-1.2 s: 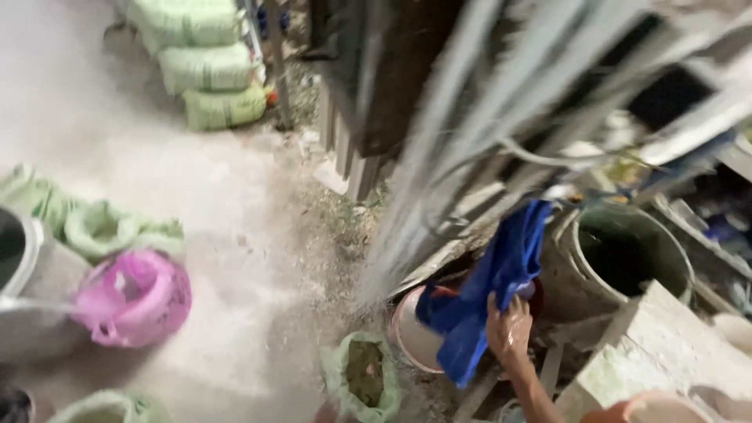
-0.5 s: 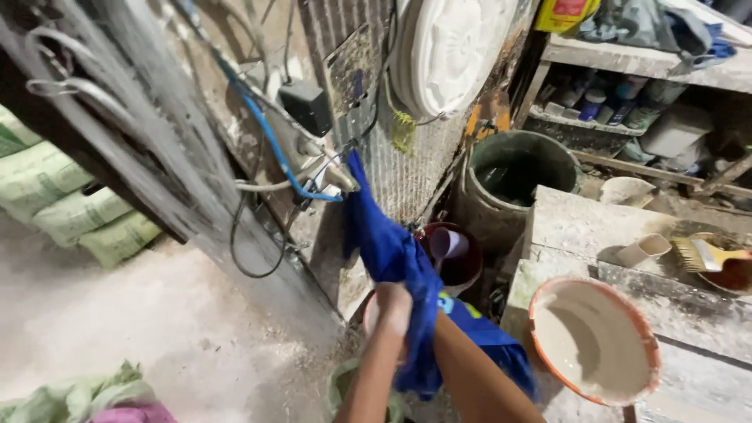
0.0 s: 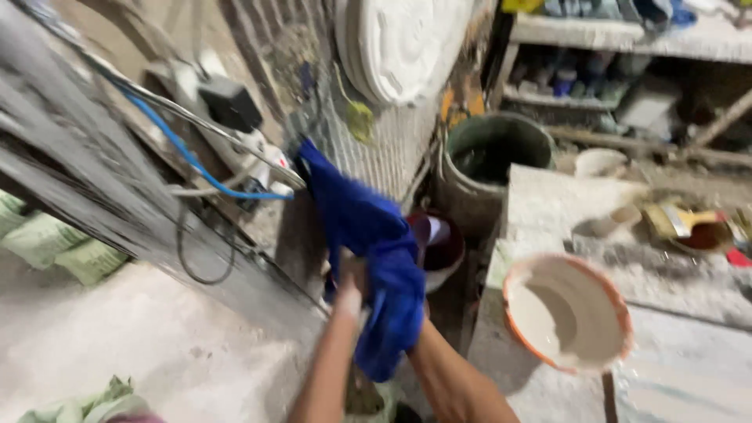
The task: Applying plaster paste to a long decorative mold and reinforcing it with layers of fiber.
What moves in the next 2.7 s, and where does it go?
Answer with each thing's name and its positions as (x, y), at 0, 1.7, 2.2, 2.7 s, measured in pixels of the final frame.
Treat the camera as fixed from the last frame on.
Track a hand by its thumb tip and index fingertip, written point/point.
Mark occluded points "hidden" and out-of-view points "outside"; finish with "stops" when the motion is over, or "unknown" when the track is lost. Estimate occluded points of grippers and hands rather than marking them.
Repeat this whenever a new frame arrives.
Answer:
blue cloth: (376, 258) (327, 236) stops
left hand: (386, 260)/(385, 254) outside outside outside

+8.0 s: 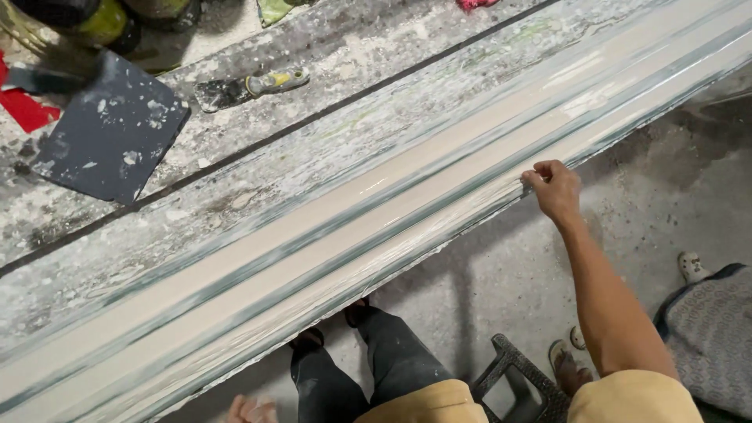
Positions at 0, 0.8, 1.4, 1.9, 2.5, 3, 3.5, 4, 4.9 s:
bundle of white fiber strands: (323, 291) (333, 289) (289, 309) (256, 335) (215, 360) (243, 342) (322, 293) (357, 281) (350, 281)
left hand: (267, 398)/(246, 387) (358, 322)/(330, 292) (289, 354)/(259, 326) outside/(110, 409) outside outside (292, 350)/(282, 323) (428, 240)/(445, 219) (339, 337)/(343, 297)
right hand: (527, 176)/(537, 172) (462, 226)/(485, 195) (335, 303)/(356, 269) (152, 421)/(167, 381) outside (265, 365)/(269, 323) (451, 208)/(465, 189) (438, 232)/(441, 226) (353, 303)/(374, 267)

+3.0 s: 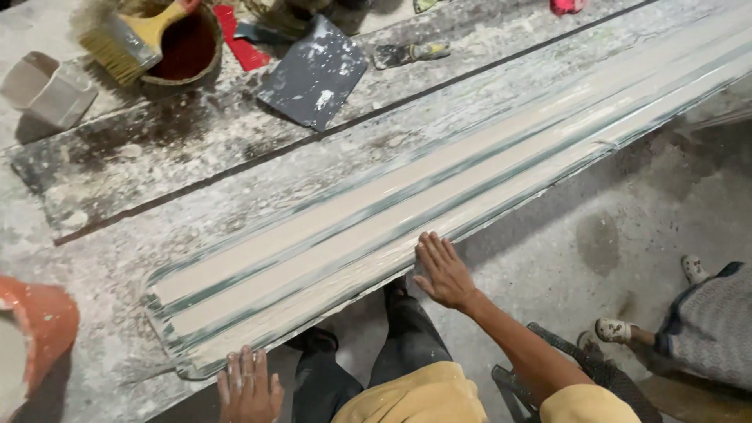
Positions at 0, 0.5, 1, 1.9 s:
bundle of white fiber strands: (394, 258) (464, 216) (489, 209) (478, 213)
left hand: (276, 379)/(261, 351) (446, 257)/(442, 233) (540, 182)/(554, 164) (470, 258)/(475, 224)
right hand: (415, 276)/(419, 241) (555, 158)/(567, 143) (543, 178)/(545, 174) (483, 229)/(498, 202)

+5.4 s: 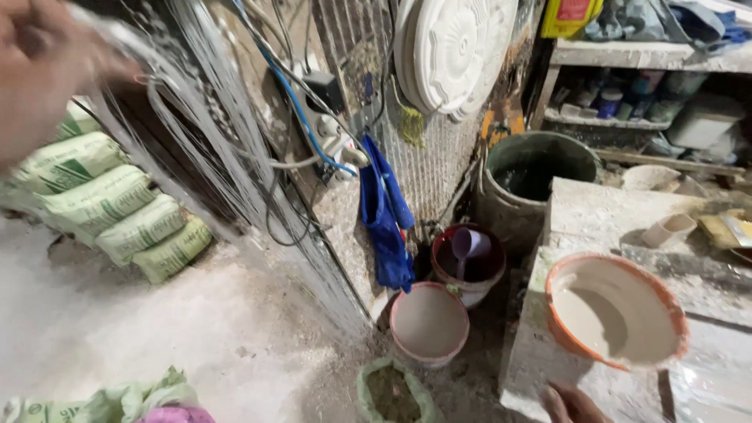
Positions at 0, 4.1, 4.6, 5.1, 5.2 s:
bundle of white fiber strands: (206, 147) outside outside outside outside
right hand: (549, 394)/(552, 390) outside unknown

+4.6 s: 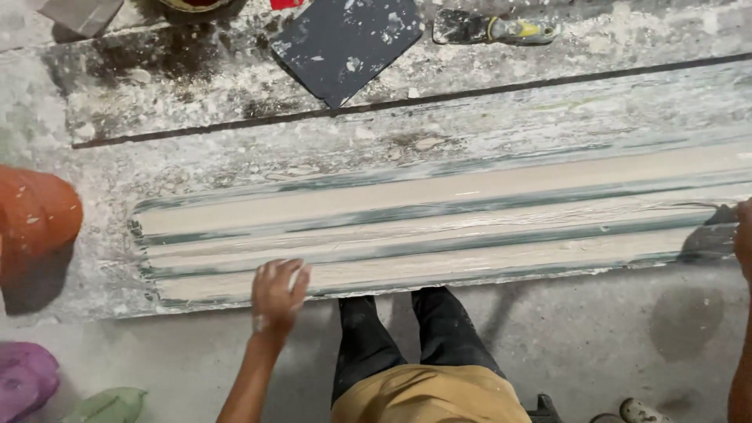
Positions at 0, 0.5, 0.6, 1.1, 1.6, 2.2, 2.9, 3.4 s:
bundle of white fiber strands: (409, 233) (430, 229) (438, 225) (457, 226) (430, 232) (417, 237) (328, 250) (342, 248)
left hand: (310, 270)/(303, 264) (331, 245)/(328, 244) (321, 252)/(320, 246) (251, 248)/(240, 254) (245, 251)/(241, 243) (240, 259)/(244, 253) (177, 263)/(183, 262) (128, 274)/(126, 266)

